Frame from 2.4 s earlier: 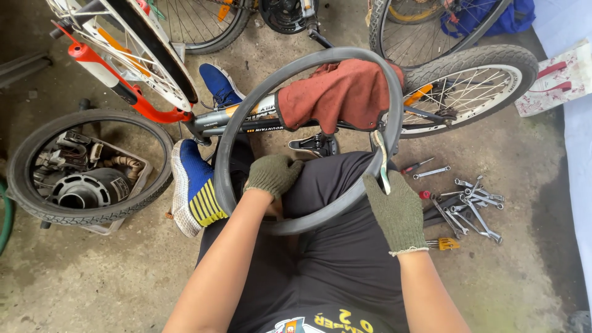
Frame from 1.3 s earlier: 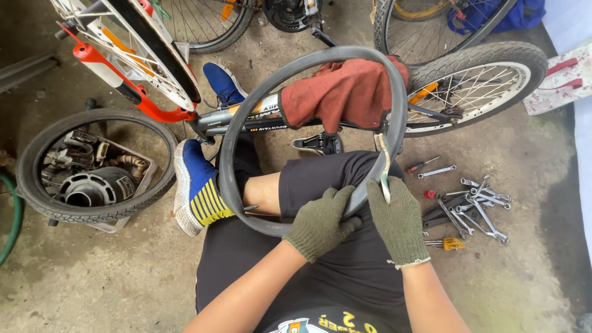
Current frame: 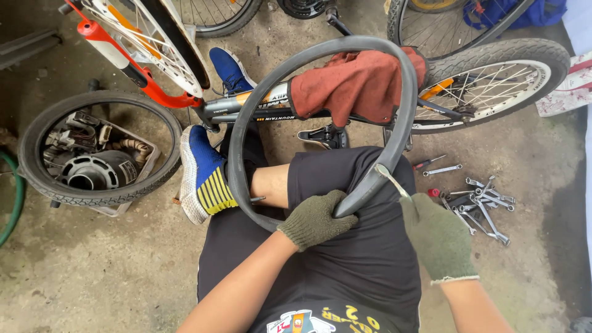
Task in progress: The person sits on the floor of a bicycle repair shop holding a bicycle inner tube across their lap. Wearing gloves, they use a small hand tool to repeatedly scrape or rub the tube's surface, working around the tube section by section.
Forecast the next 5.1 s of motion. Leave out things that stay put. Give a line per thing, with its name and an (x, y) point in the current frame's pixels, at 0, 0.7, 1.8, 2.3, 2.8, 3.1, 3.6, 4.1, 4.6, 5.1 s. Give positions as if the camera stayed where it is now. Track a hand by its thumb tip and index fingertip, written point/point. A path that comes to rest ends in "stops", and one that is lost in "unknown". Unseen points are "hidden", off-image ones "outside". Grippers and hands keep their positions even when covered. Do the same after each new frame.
grey rubber bicycle inner tube: (396, 148) (403, 149) (400, 146) (404, 142) (408, 140) (408, 140) (405, 140) (410, 142) stops
white and green toothbrush: (394, 182) (382, 198) (394, 183) (362, 209) (371, 212) (395, 188) (388, 190) (370, 212) (379, 201) (403, 178)
left hand: (352, 223)/(344, 202) (350, 227)/(344, 209) (351, 223)/(345, 208) (344, 226)/(346, 207) (344, 226)/(346, 209) (347, 227)/(348, 209) (345, 228)/(345, 212) (357, 221)/(350, 189) (363, 223)/(359, 183) (352, 212)/(362, 184)
right hand: (399, 207)/(413, 223) (396, 221)/(413, 232) (405, 208)/(415, 215) (381, 226)/(396, 235) (388, 231)/(403, 238) (404, 217)/(417, 224) (402, 215)/(413, 220) (387, 230)/(402, 234) (394, 223)/(409, 230) (412, 207)/(425, 216)

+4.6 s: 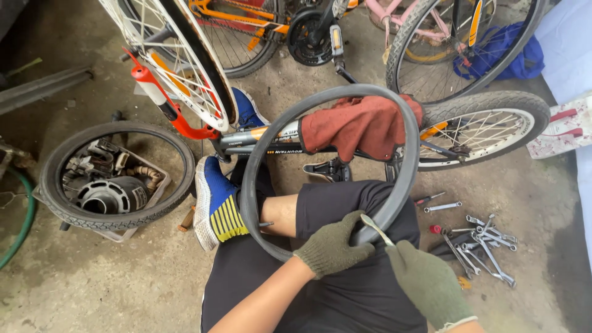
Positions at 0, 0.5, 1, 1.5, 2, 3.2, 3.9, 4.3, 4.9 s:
grey rubber bicycle inner tube: (407, 176) (404, 173) (401, 170) (398, 167) (400, 167) (395, 165) (389, 173) (391, 171) (386, 165)
white and green toothbrush: (378, 231) (399, 209) (389, 217) (379, 230) (377, 226) (370, 224) (375, 223) (364, 232) (366, 209)
left hand: (364, 251)/(359, 214) (353, 240)/(362, 214) (354, 241)/(357, 215) (362, 241)/(358, 218) (363, 250)/(366, 229) (358, 244)/(362, 226) (356, 252)/(361, 220) (352, 250)/(359, 221) (348, 243)/(357, 223)
right hand: (394, 253)/(408, 259) (409, 236)/(423, 245) (399, 239)/(413, 247) (393, 249)/(407, 258) (393, 244)/(406, 252) (382, 245)/(394, 255) (386, 246)/(399, 256) (380, 251)/(390, 258) (377, 234)/(380, 232)

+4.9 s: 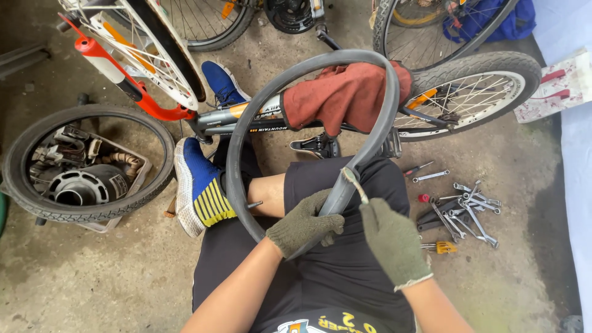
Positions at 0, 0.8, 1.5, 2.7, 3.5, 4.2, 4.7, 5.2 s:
grey rubber bicycle inner tube: (377, 139) (415, 157) (397, 148) (391, 153) (386, 155) (383, 152) stops
white and green toothbrush: (357, 186) (390, 195) (420, 164) (370, 212) (365, 211) (387, 186) (386, 184) (384, 181)
left hand: (338, 222)/(347, 201) (378, 202)/(386, 185) (371, 213)/(370, 190) (351, 221)/(359, 202) (362, 223)/(347, 199) (359, 223)/(346, 198) stops
right hand: (368, 211)/(371, 208) (389, 224)/(390, 213) (388, 176)/(399, 191) (386, 224)/(391, 222) (380, 225)/(384, 222) (400, 206)/(403, 205) (394, 203)/(406, 211) (392, 202)/(406, 209)

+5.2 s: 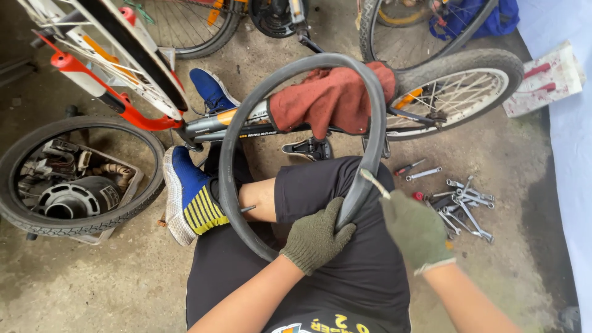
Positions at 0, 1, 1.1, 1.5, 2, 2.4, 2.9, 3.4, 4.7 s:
grey rubber bicycle inner tube: (375, 151) (379, 152) (380, 155) (381, 153) (386, 149) (386, 147) (383, 149) (384, 145) (384, 144)
white and green toothbrush: (376, 183) (360, 212) (358, 222) (355, 218) (363, 216) (374, 212) (369, 217) (376, 205) (357, 213)
left hand: (351, 227)/(338, 200) (346, 230)/(338, 201) (345, 233)/(337, 202) (344, 234)/(338, 202) (347, 237)/(343, 204) (348, 237)/(344, 206) (343, 239)/(338, 207) (255, 198)/(229, 168) (319, 229)/(314, 203)
right hand: (385, 204)/(399, 211) (371, 230)/(386, 234) (371, 237)/(386, 241) (367, 234)/(383, 238) (375, 235)/(390, 237) (386, 229)/(399, 232) (383, 234)/(398, 236) (384, 227)/(399, 234) (365, 236)/(379, 242)

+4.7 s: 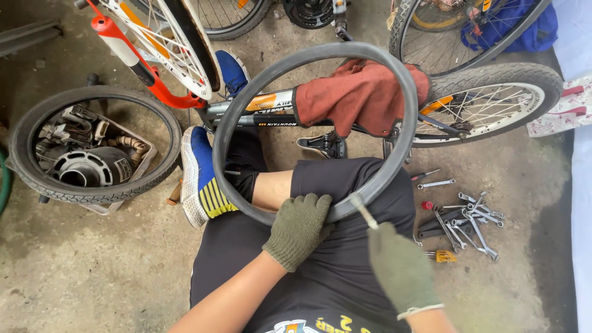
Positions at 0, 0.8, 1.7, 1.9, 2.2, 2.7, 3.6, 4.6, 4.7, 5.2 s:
white and green toothbrush: (365, 213) (374, 203) (338, 233) (391, 202) (339, 234) (345, 229) (339, 234) (353, 228) (376, 204) (390, 189)
left hand: (327, 225)/(325, 199) (326, 222)/(324, 199) (324, 220)/(326, 198) (326, 222)/(325, 199) (325, 222)/(324, 198) (325, 219)/(323, 198) (323, 221)/(323, 198) (323, 226)/(326, 198) (325, 225)/(326, 198) (342, 216)/(345, 190)
right hand: (372, 236)/(385, 243) (379, 227)/(391, 241) (350, 251)/(362, 259) (391, 225)/(403, 239) (354, 253)/(367, 261) (359, 247)/(372, 256) (354, 249)/(369, 257) (368, 242)/(380, 253) (388, 226)/(399, 235) (396, 218)/(404, 225)

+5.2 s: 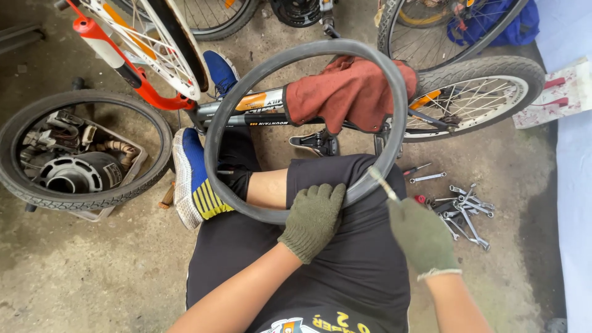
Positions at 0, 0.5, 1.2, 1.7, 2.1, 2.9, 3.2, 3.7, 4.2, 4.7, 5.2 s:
grey rubber bicycle inner tube: (395, 141) (393, 137) (384, 141) (388, 140) (390, 135) (387, 137) (388, 139) (388, 141) (390, 140) (385, 139) (382, 139)
white and green toothbrush: (385, 185) (386, 184) (343, 212) (376, 175) (362, 184) (374, 178) (342, 204) (348, 202) (359, 193) (374, 184) (376, 179)
left hand: (337, 213)/(341, 186) (333, 214)/(333, 191) (330, 211)/(321, 194) (337, 200)/(337, 174) (345, 201)/(338, 174) (342, 201)/(335, 164) (342, 204)/(336, 167) (341, 205)/(337, 168) (345, 203)/(339, 170) (343, 202)/(339, 169) (340, 201)/(338, 168)
right hand: (391, 213)/(399, 220) (392, 208)/(405, 222) (353, 230)/(369, 242) (380, 195)/(386, 178) (368, 206)/(374, 207) (377, 201)/(383, 201) (351, 219)/(360, 220) (356, 219)/(366, 222) (366, 212)/(377, 216) (378, 209)/(388, 213) (381, 203)/(389, 207)

